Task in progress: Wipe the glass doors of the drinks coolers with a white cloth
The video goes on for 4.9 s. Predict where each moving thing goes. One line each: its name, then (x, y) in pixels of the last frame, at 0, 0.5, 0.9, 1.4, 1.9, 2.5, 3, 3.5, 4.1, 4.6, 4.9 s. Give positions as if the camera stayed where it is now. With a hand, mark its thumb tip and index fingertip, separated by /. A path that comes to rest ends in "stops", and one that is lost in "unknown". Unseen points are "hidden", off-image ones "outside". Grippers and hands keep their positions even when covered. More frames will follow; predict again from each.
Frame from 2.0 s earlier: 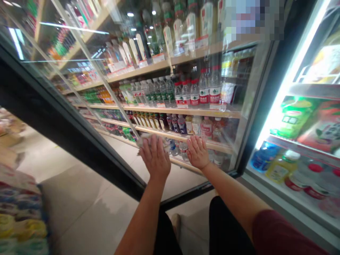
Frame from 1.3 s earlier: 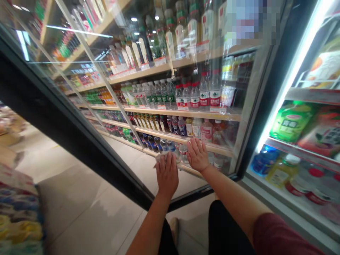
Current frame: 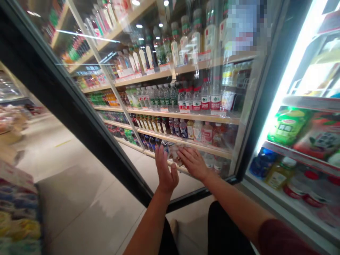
white cloth: (176, 154) (192, 147) (191, 136) (190, 139) (211, 135) (221, 144) (232, 139) (200, 144) (169, 130) (184, 114) (185, 148)
left hand: (174, 165)/(165, 150) (173, 158)/(170, 149) stops
right hand: (184, 160)/(177, 153) (191, 152)/(190, 141) (190, 146)/(184, 138) (188, 149)/(183, 139) (205, 146)/(207, 135) (216, 148)/(223, 138) (225, 142)/(236, 133) (197, 151)/(197, 141) (172, 146)/(165, 137) (185, 131)/(177, 120) (187, 152)/(178, 146)

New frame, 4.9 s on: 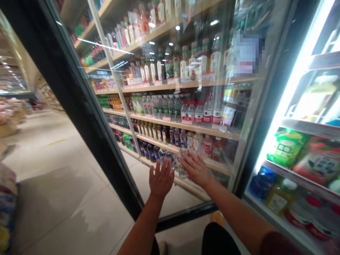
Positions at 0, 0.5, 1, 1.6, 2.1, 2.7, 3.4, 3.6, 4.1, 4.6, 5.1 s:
white cloth: (185, 159) (192, 160) (200, 158) (223, 145) (238, 146) (212, 136) (183, 154) (178, 139) (192, 139) (205, 144) (212, 149)
right hand: (187, 163)/(179, 157) (193, 165)/(185, 159) (201, 165)/(194, 156) (218, 155)/(222, 144) (232, 152)/(241, 141) (208, 149)/(210, 137) (183, 160)/(176, 153) (181, 153)/(173, 144) (191, 152)/(185, 141) (202, 156)/(199, 146) (210, 161)/(210, 151)

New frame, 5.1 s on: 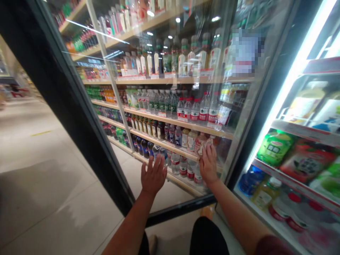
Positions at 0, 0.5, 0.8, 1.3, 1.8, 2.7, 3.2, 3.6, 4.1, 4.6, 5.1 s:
white cloth: (206, 147) (215, 151) (228, 145) (218, 135) (184, 135) (192, 136) (200, 134) (207, 151) (232, 149) (203, 131) (179, 126)
left hand: (166, 166)/(163, 157) (166, 166)/(163, 157) (166, 166)/(163, 158) (165, 167)/(163, 158) (165, 167)/(164, 158) (163, 167)/(162, 159) (164, 167)/(161, 158) (161, 153)/(156, 142) stops
right hand: (203, 159)/(203, 149) (210, 159)/(215, 149) (222, 152)/(229, 142) (212, 145)/(219, 133) (183, 151)/(178, 139) (188, 150)/(183, 139) (197, 149)/(194, 136) (203, 162)/(202, 152) (226, 153)/(236, 146) (198, 143)/(201, 131) (179, 142)/(174, 129)

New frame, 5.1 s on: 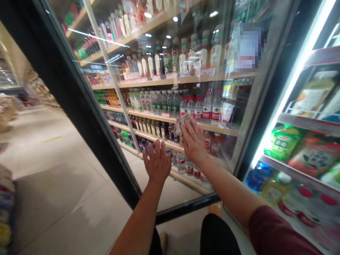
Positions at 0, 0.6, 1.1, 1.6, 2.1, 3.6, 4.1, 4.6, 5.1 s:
white cloth: (184, 125) (183, 124) (172, 153) (163, 144) (175, 133) (172, 140) (170, 144) (180, 140) (163, 144)
left hand: (169, 153)/(163, 143) (168, 155)/(163, 144) (180, 162)/(178, 151) (177, 152)/(172, 139) (181, 145)/(186, 135) (180, 152)/(181, 140) (177, 154)/(179, 142) (184, 151)/(187, 140) (174, 155)/(174, 144)
right hand: (185, 141)/(180, 129) (181, 138)/(178, 124) (197, 147)/(199, 135) (196, 152)/(195, 142) stops

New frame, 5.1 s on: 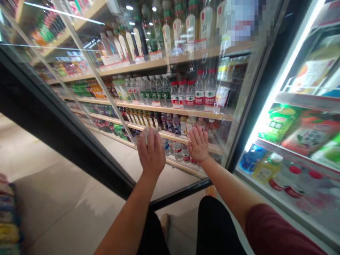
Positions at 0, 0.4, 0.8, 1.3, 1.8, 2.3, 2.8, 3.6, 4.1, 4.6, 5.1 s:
white cloth: (149, 137) (138, 128) (142, 132) (148, 134) (149, 127) (151, 118) (147, 117) (170, 157) (166, 149) (175, 142) (167, 142)
left hand: (163, 147)/(160, 135) (159, 141)/(151, 128) (159, 144)/(154, 132) (163, 146)/(159, 134) (162, 142)/(160, 129) (164, 133)/(161, 119) (162, 134)/(159, 119) (172, 161)/(180, 151) (169, 154)/(174, 144) (177, 150)/(184, 139) (169, 152)/(175, 141)

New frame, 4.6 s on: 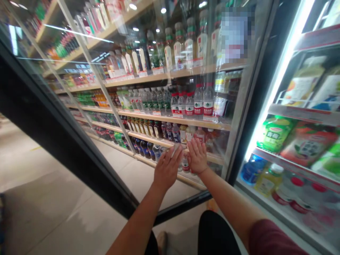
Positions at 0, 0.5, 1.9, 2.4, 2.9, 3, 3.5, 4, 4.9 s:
white cloth: (174, 151) (166, 151) (176, 162) (178, 152) (173, 153) (180, 134) (175, 145) (173, 129) (176, 128)
left hand: (176, 159)/(183, 149) (168, 162)/(174, 150) (160, 164)/(158, 154) (161, 161)/(157, 152) stops
right hand: (189, 153)/(187, 142) (189, 153)/(187, 142) (182, 164)/(175, 160) (177, 153)/(176, 151) (178, 161)/(169, 157) (180, 148)/(171, 142) (183, 147)/(173, 140) (181, 147)/(172, 139) (183, 143)/(175, 134)

